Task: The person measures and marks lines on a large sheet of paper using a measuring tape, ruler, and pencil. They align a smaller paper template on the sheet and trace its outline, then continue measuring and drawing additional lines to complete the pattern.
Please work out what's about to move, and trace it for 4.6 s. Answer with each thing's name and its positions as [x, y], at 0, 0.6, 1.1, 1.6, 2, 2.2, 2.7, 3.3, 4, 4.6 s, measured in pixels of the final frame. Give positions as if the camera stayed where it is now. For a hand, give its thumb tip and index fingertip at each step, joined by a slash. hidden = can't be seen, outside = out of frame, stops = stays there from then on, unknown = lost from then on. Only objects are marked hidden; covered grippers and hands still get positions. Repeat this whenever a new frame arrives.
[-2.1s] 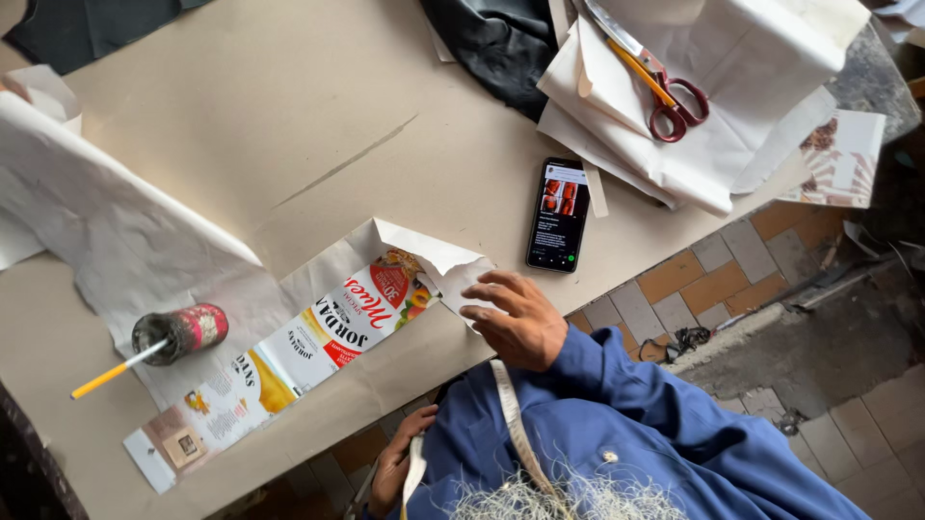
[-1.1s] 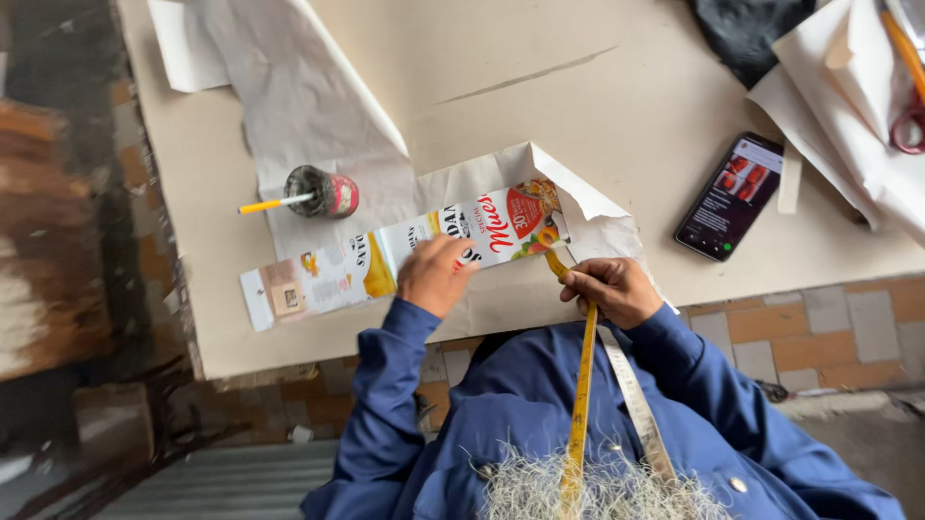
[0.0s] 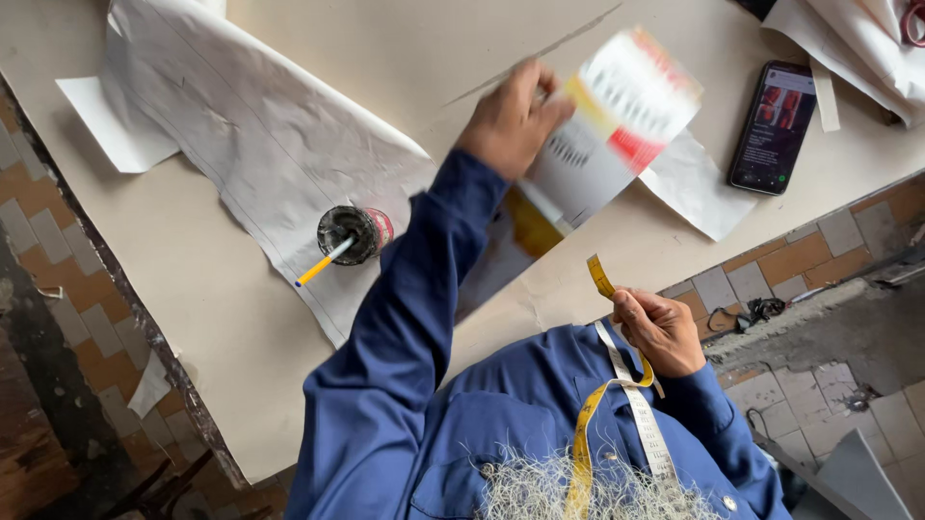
printed muesli box cardboard strip: [571, 170] [557, 61] [507, 165] stops
yellow and white measuring tape: [624, 378] [605, 356] [570, 378] [532, 360] [541, 359] [540, 357] [536, 359] stops
left hand: [563, 106]/[544, 95] [513, 173]/[495, 144] [487, 307]/[503, 266] [476, 305]/[489, 269] [481, 303]/[493, 263] stops
right hand: [623, 296]/[614, 316] [602, 296]/[581, 296] [596, 267]/[587, 245] [510, 300]/[499, 271] [531, 313]/[526, 302] [529, 310]/[527, 298] [525, 315]/[524, 296] stops

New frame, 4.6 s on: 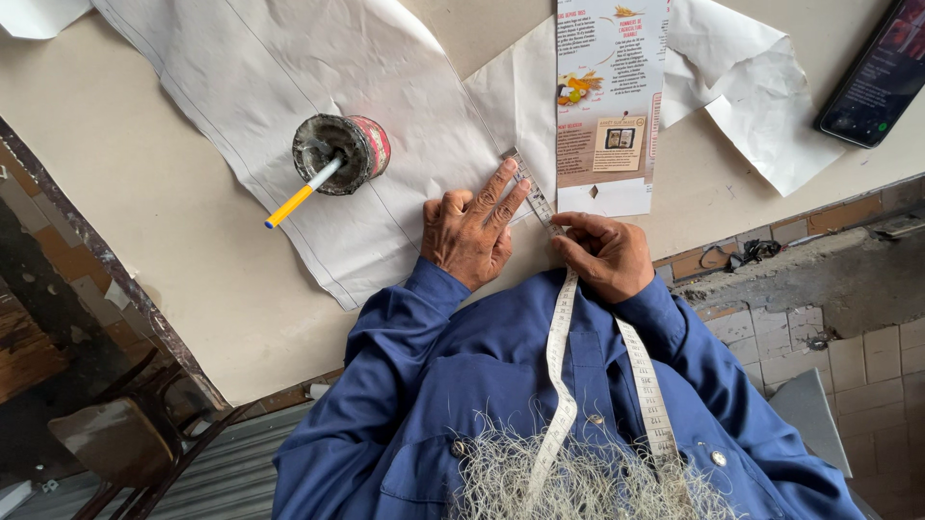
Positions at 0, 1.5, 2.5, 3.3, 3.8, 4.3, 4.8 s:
yellow and white measuring tape: [567, 296] [563, 294] [549, 285] [499, 300] [498, 299] [498, 300] [528, 291]
left hand: [501, 229]/[526, 181] [502, 230]/[526, 183] [496, 258]/[511, 214] [445, 253]/[456, 217] [445, 252]/[457, 216] [441, 256]/[453, 220] [443, 244]/[463, 204]
right hand: [559, 243]/[555, 221] [552, 240]/[549, 215] [700, 217]/[713, 178] [903, 142]/outside [910, 130]/outside [901, 133]/outside [864, 103]/[884, 56]

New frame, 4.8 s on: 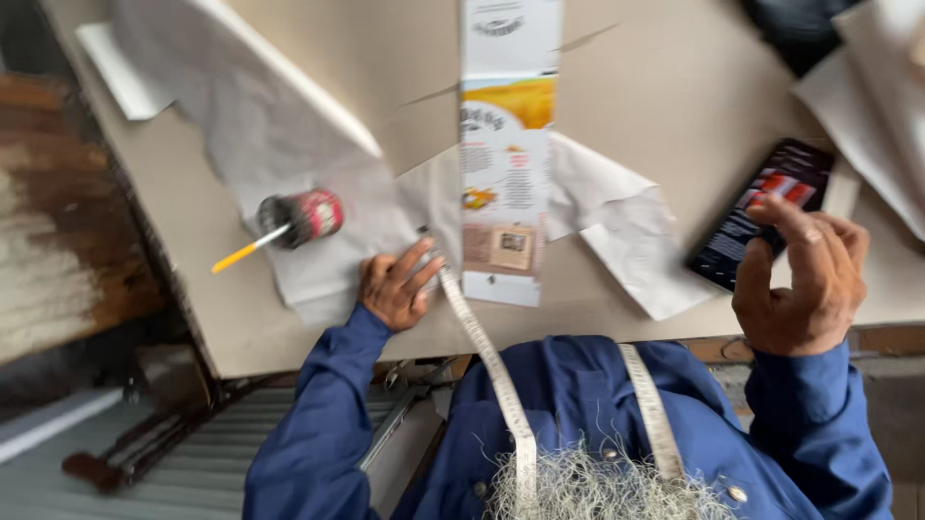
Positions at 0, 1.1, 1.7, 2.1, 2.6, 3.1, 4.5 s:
orange pen with blue end: outside outside outside outside outside outside [737, 108]
left hand: [421, 291]/[440, 262] [423, 287]/[441, 260] [427, 289]/[445, 265] [427, 290]/[444, 265] [429, 290]/[445, 265] [434, 295]/[459, 269] [432, 291]/[448, 267]
right hand: [759, 246]/[762, 212] [463, 305]/[459, 283] [468, 310]/[465, 287] [471, 310]/[467, 287] [472, 311]/[468, 288] [527, 294]/[523, 270] [733, 158]/[725, 165]

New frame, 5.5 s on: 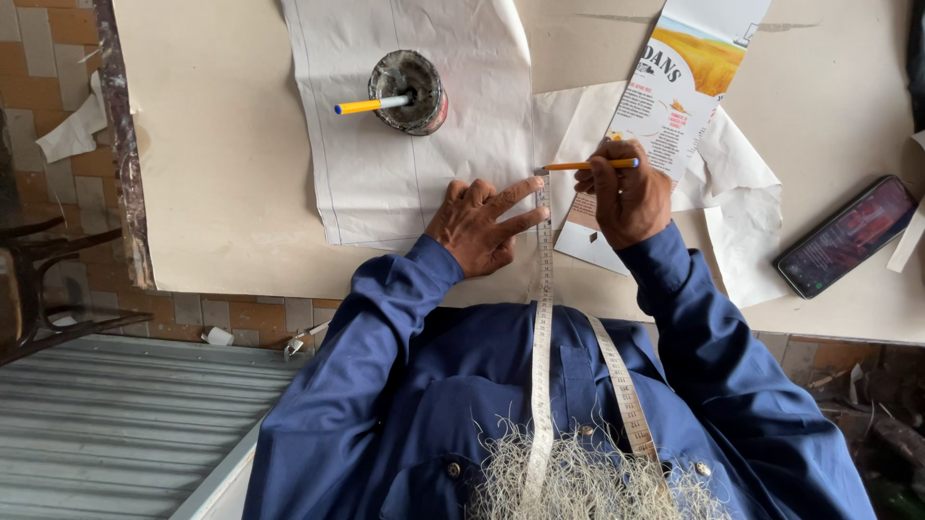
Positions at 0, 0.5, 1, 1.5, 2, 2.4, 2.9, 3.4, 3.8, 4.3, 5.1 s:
printed muesli box cardboard strip: [672, 108] [672, 108] [645, 102] [793, 111] [808, 113] stops
yellow and white measuring tape: [545, 303] [544, 301] [544, 295] [541, 293] [541, 293] [609, 309] [631, 277] [628, 276] [626, 275] [606, 298] [569, 307]
orange pen with blue end: [590, 165] [680, 175] [690, 208] [648, 230] [603, 253] [694, 282] [703, 230] [691, 234] [681, 243] [668, 277] outside
left hand: [502, 240]/[543, 213] [507, 236]/[545, 212] [514, 233]/[552, 207] [524, 234]/[549, 190] [454, 240]/[468, 199] [515, 181]/[527, 160] [580, 201]/[610, 160] [579, 190]/[632, 159] [542, 171]/[570, 155] [553, 178]/[592, 161] [551, 212]/[569, 207]
right hand: [594, 158]/[597, 158] [648, 180]/[676, 161] [638, 213]/[672, 189] [746, 198]/[781, 166] [587, 253]/[572, 214] [644, 260]/[635, 237] [640, 226]/[646, 210] [638, 239]/[647, 212] [634, 241]/[639, 220] [628, 280]/[617, 256] [889, 236]/[905, 244]

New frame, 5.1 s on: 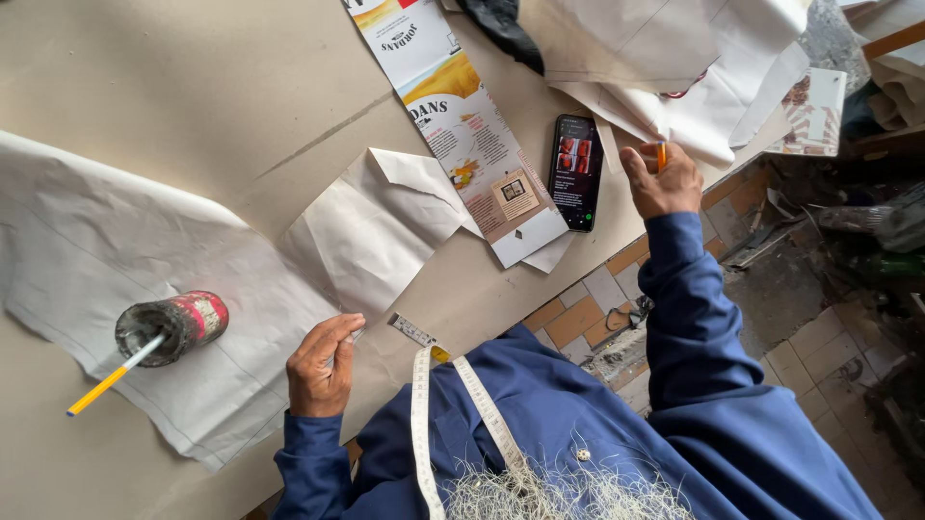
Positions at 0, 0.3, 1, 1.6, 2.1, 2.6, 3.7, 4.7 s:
orange pen with blue end: [662, 156] [618, 226] [436, 237] [431, 233] [432, 236] [443, 229] [444, 226] [431, 233]
narrow beige card strip: [608, 144] [565, 144] [359, 297] [358, 318] [364, 313] [367, 310] [369, 308] [386, 293]
left hand: [349, 328]/[359, 315] [333, 325]/[343, 309] [313, 351]/[306, 342] [334, 351]/[327, 337] [354, 333]/[350, 325] [353, 334]/[352, 327] [353, 333]/[351, 324] [366, 291]/[401, 276]
right hand: [626, 155]/[643, 151] [596, 193]/[594, 191] [392, 244]/[401, 239] [404, 260]/[415, 244] [407, 259]/[418, 242] [416, 254]/[428, 235] [418, 250]/[431, 231] [441, 240]/[424, 221]

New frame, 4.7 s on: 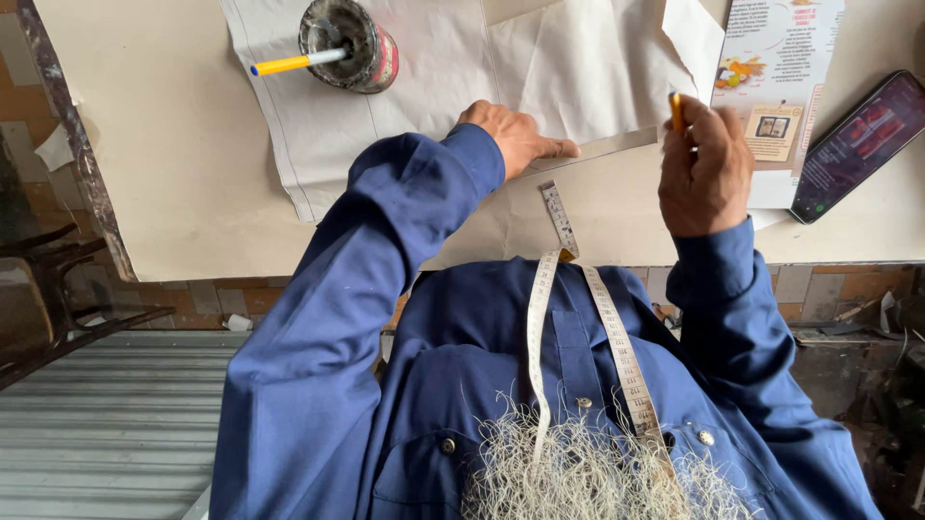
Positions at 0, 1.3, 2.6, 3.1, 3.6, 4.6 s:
yellow and white measuring tape: [543, 277] [543, 277] [543, 277] [543, 277] [543, 277] [546, 248]
orange pen with blue end: [678, 118] [601, 199] [565, 191] [823, 169] [814, 122] [632, 191]
narrow beige card strip: [556, 159] [549, 161] [552, 164] [560, 163] [538, 211] [558, 185]
left hand: [532, 145]/[572, 151] [540, 150]/[574, 152] [563, 155]/[579, 149] [532, 166]/[573, 157] [508, 232]/[536, 222] [531, 136]/[562, 123]
right hand: [680, 134]/[683, 99] [602, 229]/[596, 181] [556, 190]/[553, 181] [817, 154]/[791, 172] [725, 160]/[831, 110] [596, 201]/[607, 203]

